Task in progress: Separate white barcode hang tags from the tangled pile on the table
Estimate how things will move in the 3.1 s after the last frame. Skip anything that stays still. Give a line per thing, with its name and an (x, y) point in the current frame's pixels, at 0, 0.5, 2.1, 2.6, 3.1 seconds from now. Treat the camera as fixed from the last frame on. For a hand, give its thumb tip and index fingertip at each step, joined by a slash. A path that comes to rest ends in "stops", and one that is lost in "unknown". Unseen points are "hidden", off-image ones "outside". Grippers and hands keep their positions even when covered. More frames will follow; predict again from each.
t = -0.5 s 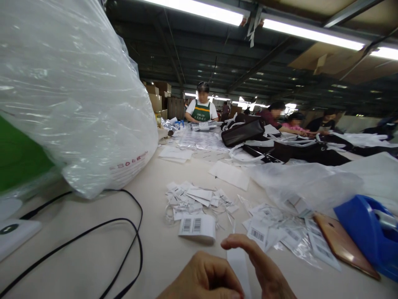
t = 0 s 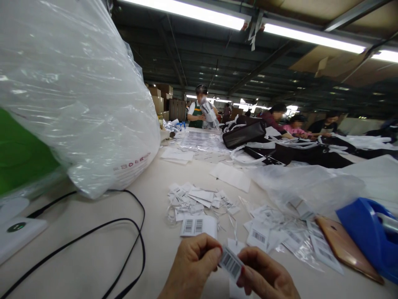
single barcode sticker: (231, 263) (237, 259) (240, 272) stops
left hand: (222, 249)/(224, 258) (212, 239)/(216, 246) outside unknown

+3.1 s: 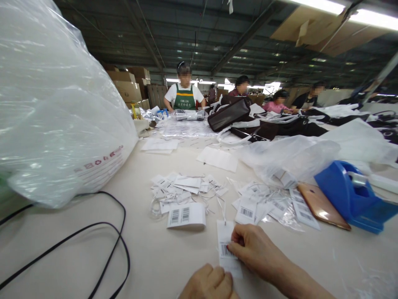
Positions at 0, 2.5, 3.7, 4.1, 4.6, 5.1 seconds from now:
white hang tag with string: (229, 249) (240, 239) stops
folded strip of barcode stickers: (187, 215) (187, 215) (169, 204) (169, 203) (167, 204) (161, 206)
single barcode sticker: (228, 250) hidden hidden hidden hidden (244, 225)
white hang tag with string: hidden hidden hidden hidden (187, 181) (183, 232)
right hand: (234, 244)/(236, 251) (213, 204)/(211, 192) (195, 176)/(191, 176) (185, 174)/(183, 178) (186, 155)/(183, 159) (188, 189)/(173, 199)

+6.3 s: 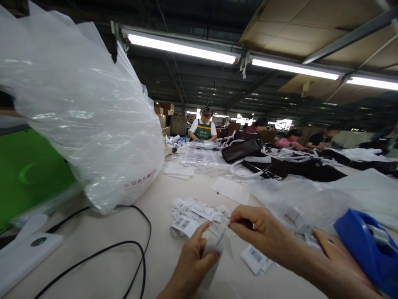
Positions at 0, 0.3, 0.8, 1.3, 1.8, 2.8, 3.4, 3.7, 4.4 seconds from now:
white hang tag with string: (211, 262) (218, 268) (214, 266) (210, 267) (212, 268) (219, 260) (228, 276) outside outside
left hand: (220, 254)/(212, 223) (219, 247)/(213, 228) (217, 245)/(208, 240) (213, 237)/(210, 242) (218, 245)/(211, 245) (220, 253)/(206, 258) (226, 275)/(216, 256) outside/(226, 288) outside
right hand: (233, 224)/(234, 234) (228, 233)/(232, 242) (223, 227)/(228, 235) (223, 225)/(229, 232) (244, 244)/(241, 242) (262, 217)/(264, 223) (250, 210)/(251, 214) (237, 218)/(237, 215) (234, 222)/(234, 217)

